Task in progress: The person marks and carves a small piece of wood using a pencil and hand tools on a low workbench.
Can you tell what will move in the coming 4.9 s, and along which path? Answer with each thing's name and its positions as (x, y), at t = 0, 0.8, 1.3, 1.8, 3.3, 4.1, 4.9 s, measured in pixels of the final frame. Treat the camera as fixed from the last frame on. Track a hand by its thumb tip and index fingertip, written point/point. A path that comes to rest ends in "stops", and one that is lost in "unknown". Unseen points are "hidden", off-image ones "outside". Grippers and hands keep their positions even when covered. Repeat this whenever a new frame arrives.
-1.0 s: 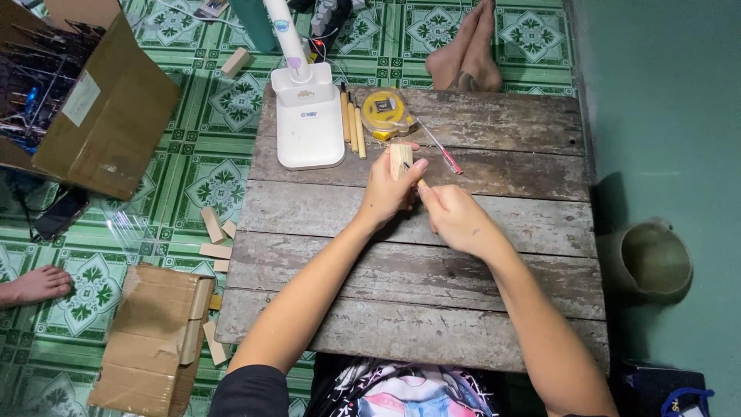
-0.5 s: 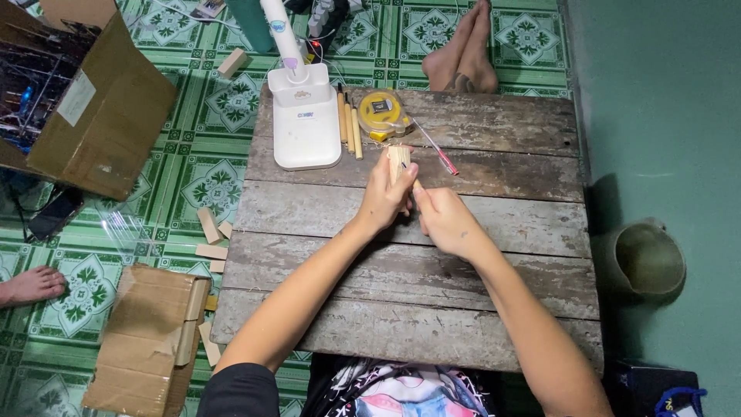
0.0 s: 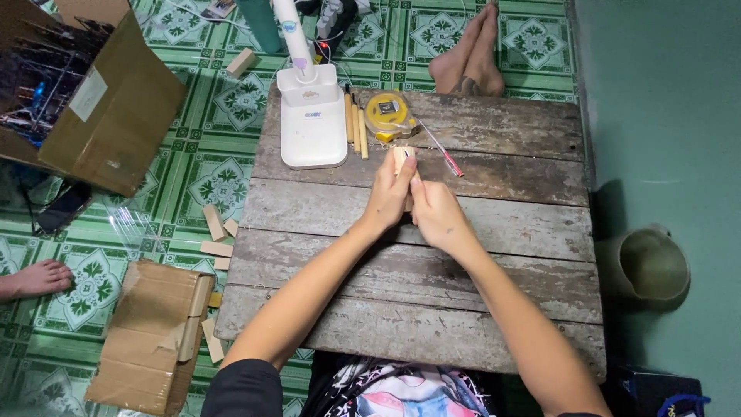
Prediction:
small pale wooden block: (403, 166) (403, 168) (401, 164) (404, 164) (382, 161) (393, 154) (386, 150)
wood-handled carving knife: (415, 174) (418, 178) (415, 173) (417, 167) (407, 149) (413, 168) (413, 164)
left hand: (415, 160)/(419, 154) (422, 166)/(423, 157) (416, 158)/(421, 159) (419, 154)/(417, 169) (367, 133)/(383, 125) (420, 156)/(402, 130) (413, 141)/(396, 129)
right hand: (415, 180)/(414, 224) (420, 185)/(421, 222) (416, 179)/(413, 215) (417, 173)/(418, 207) (408, 161)/(412, 183) (414, 176)/(414, 187) (412, 173)/(413, 186)

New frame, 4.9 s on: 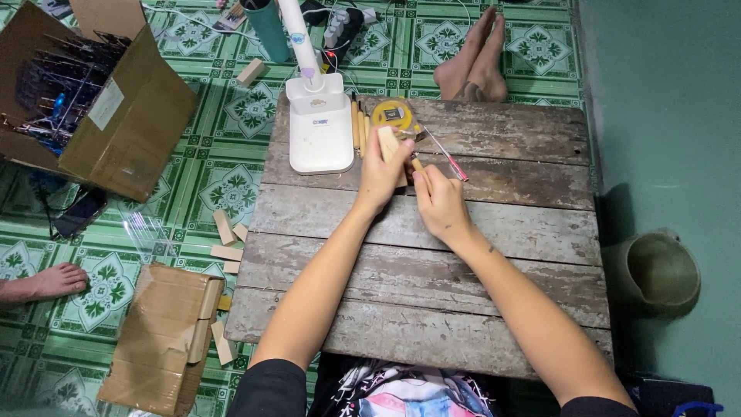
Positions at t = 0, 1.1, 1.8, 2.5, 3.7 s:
left hand: (417, 143)/(401, 132) (424, 154)/(405, 134) (421, 144)/(404, 148) (422, 146)/(403, 150) (400, 145)/(409, 130)

